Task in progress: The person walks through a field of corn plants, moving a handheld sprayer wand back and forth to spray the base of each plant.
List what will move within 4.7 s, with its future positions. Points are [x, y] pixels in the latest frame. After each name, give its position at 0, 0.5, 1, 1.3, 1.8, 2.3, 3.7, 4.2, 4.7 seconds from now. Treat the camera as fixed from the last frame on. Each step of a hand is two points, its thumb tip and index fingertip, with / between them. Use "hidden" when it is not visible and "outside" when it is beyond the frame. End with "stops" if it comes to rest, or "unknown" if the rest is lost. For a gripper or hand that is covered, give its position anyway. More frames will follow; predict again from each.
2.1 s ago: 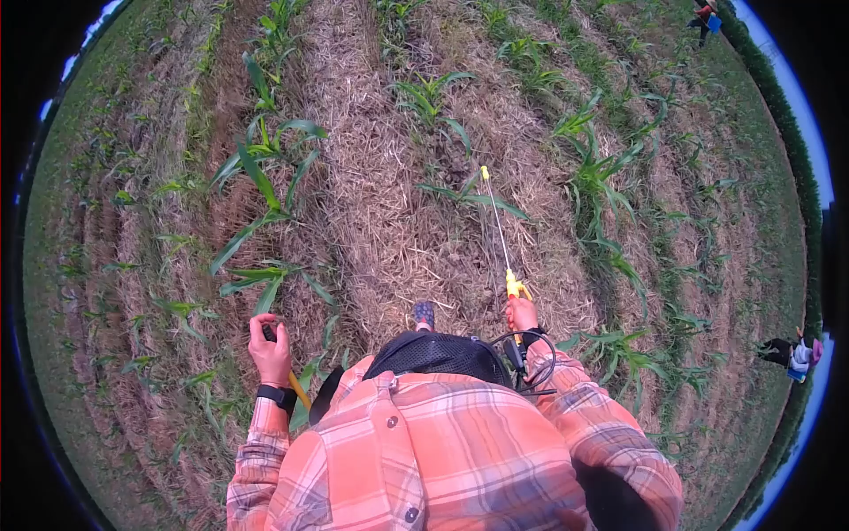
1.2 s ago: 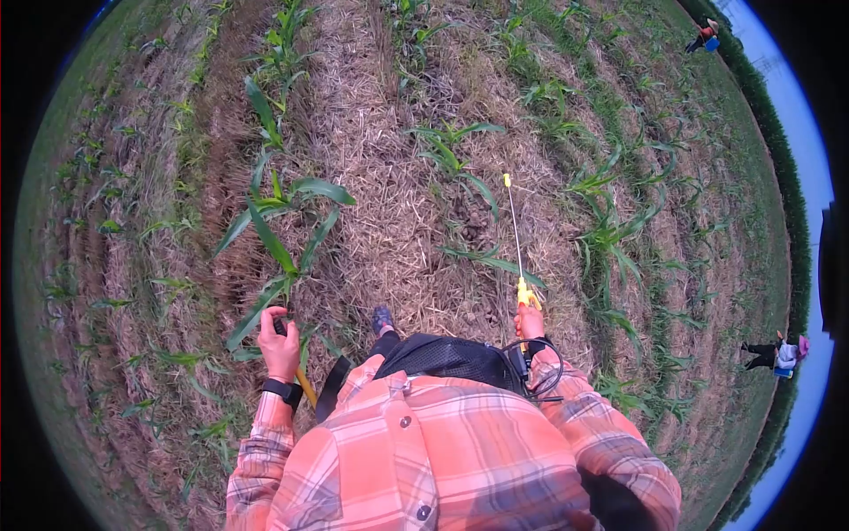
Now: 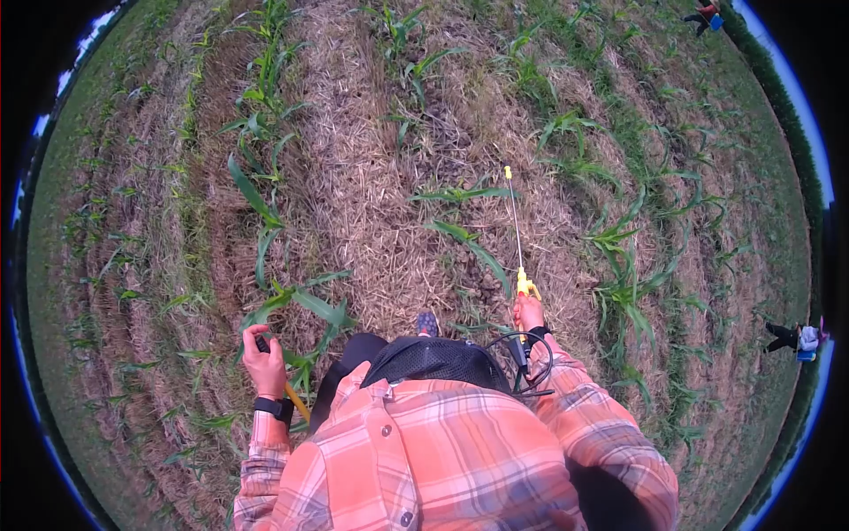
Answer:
yellow sprayer wand with metal lance: [519, 255] [531, 225] [378, 168] [322, 169] [402, 89] [466, 68] outside outside outside
yellow pump lever with black grip: [283, 381] [258, 304] [216, 248] [206, 218] [226, 125] [237, 82] [246, 2] outside outside
left hand: [272, 339]/[265, 332] [254, 262]/[248, 253] [218, 217]/[214, 210] [210, 192]/[206, 186] [232, 105]/[229, 99] [245, 68]/[243, 63] outside outside outside
right hand: [521, 292]/[516, 301] [527, 258]/[522, 268] [401, 197]/[408, 209] [361, 181]/[371, 192] [416, 112]/[418, 122] [461, 89]/[456, 96] [368, 6]/[367, 11] outside outside

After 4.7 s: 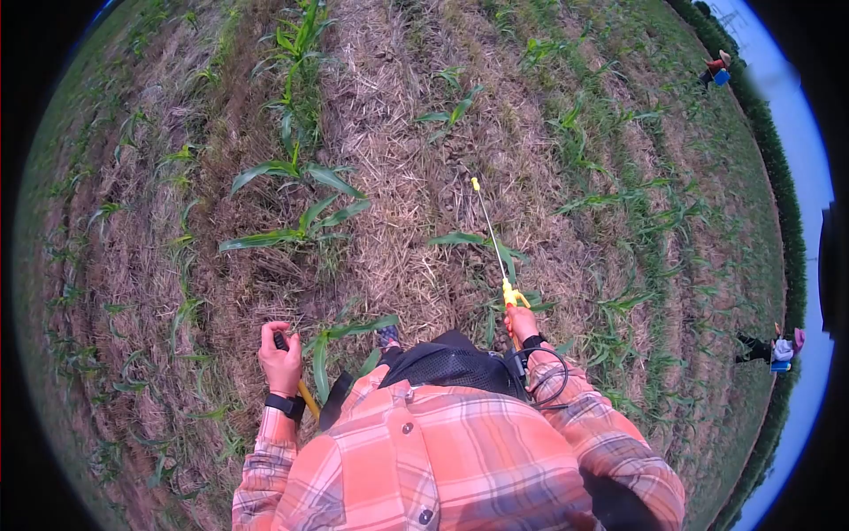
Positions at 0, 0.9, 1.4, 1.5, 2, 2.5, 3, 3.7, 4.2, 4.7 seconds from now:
yellow sprayer wand with metal lance: [501, 265] [486, 180] [548, 168] [545, 161] [441, 87] [383, 72] [470, 52] [434, 22] [360, 5] outside
yellow pump lever with black grip: [297, 380] [321, 195] [324, 126] [316, 114] [288, 80] [296, 47] [328, 10] outside outside outside
left hand: [294, 335]/[286, 330] [323, 159]/[320, 150] [330, 104]/[328, 96] [323, 93]/[321, 86] [297, 66]/[294, 61] [301, 36]/[298, 32] [331, 4]/outside outside outside outside
right hand: [508, 303]/[505, 314] [499, 216]/[497, 226] [541, 190]/[534, 197] [537, 182]/[532, 188] [455, 111]/[455, 120] [417, 84]/[421, 95] [475, 67]/[473, 73] [437, 32]/[436, 36] [385, 8]/[389, 13] [423, 1]/[423, 4]

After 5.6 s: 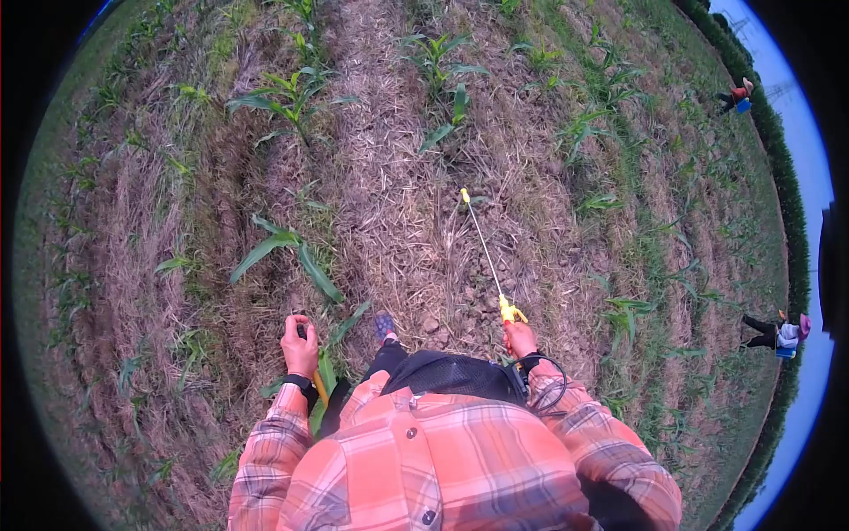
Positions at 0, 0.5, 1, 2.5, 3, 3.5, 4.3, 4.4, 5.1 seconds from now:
yellow sprayer wand with metal lance: [495, 277] [388, 265] [482, 178] [384, 58] [472, 41] [492, 37] [363, 0] outside outside
yellow pump lever with black grip: [313, 370] [244, 354] [314, 232] [289, 47] [332, 22] outside outside outside outside
left hand: [310, 326]/[305, 322] [235, 301]/[228, 297] [316, 191]/[312, 186] [291, 35]/[288, 32] [336, 13]/[333, 11] outside outside outside outside
right hand: [506, 322]/[504, 332] [440, 293]/[446, 301] [501, 215]/[501, 226] [415, 72]/[420, 81] [479, 57]/[476, 63] [490, 50]/[487, 54] [392, 0]/[396, 5] outside/[395, 4] [455, 1]/[453, 4]

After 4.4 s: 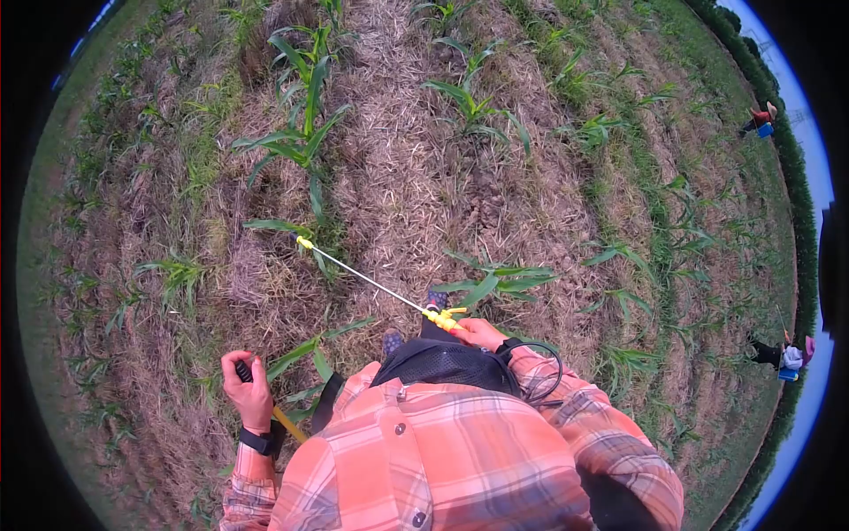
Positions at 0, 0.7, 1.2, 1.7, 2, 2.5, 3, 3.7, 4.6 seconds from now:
yellow sprayer wand with metal lance: [401, 299] [544, 229] [571, 192] [440, 105] [390, 100] [458, 55] [534, 62] [421, 8] outside
yellow pump lever with black grip: [272, 409] [333, 256] [315, 181] [270, 124] [252, 97] [320, 51] outside [316, 6] outside
left hand: [257, 357]/[250, 356] [335, 205]/[331, 199] [321, 145]/[317, 140] [279, 99]/[276, 95] [253, 78]/[251, 74] [324, 35]/[322, 33] outside outside outside
right hand: [452, 332]/[458, 337] [547, 265]/[543, 275] [563, 217]/[556, 225] [464, 133]/[468, 144] [428, 115]/[433, 126] [473, 74]/[475, 82] [531, 75]/[526, 82] [436, 17]/[439, 23] outside/[440, 2]

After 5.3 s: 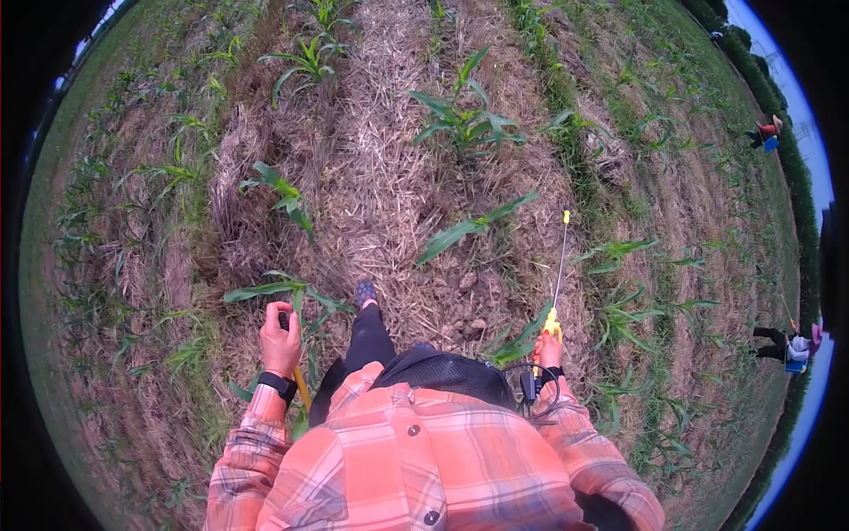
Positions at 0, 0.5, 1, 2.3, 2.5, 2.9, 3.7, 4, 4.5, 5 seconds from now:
yellow sprayer wand with metal lance: [556, 292] [428, 213] [333, 191] [482, 65] [442, 47] [366, 31] [485, 19] [487, 12] outside outside
yellow pump lever with black grip: [296, 366] [241, 281] [222, 247] [281, 61] [274, 52] [273, 37] outside outside outside outside
left hand: [293, 314]/[288, 312] [243, 237]/[240, 234] [224, 210]/[222, 210] [289, 47]/[287, 46] [281, 39]/[280, 38] [279, 27]/[278, 26] outside outside outside outside
right hand: [546, 331]/[538, 338] [446, 254]/[449, 266] [373, 214]/[385, 222] [479, 85]/[476, 93] [445, 65]/[445, 72] [388, 37]/[393, 45] [483, 29]/[479, 33] [483, 20]/[479, 24] outside outside

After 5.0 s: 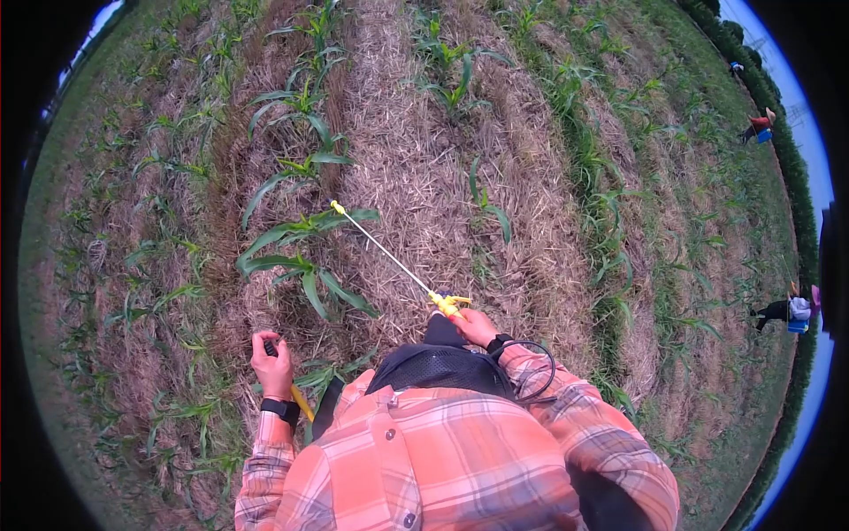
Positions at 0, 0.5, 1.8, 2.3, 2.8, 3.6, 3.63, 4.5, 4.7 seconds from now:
yellow sprayer wand with metal lance: [417, 280] [538, 221] [379, 114] [463, 78] [514, 59] [370, 21] [367, 21] outside outside
yellow pump lever with black grip: [289, 386] [335, 283] [271, 129] [311, 63] [325, 37] [297, 16] [298, 16] outside outside
left hand: [281, 342]/[275, 339] [336, 235]/[330, 230] [278, 108]/[273, 105] [316, 50]/[313, 46] [329, 28]/[326, 25] [301, 10]/[299, 9] [301, 10]/[298, 8] outside outside
right hand: [452, 317]/[457, 325] [542, 259]/[537, 267] [417, 131]/[422, 143] [473, 98]/[474, 106] [511, 75]/[506, 82] [396, 24]/[401, 30] [394, 23]/[399, 29] [453, 8]/[452, 12] [466, 6]/[463, 11]

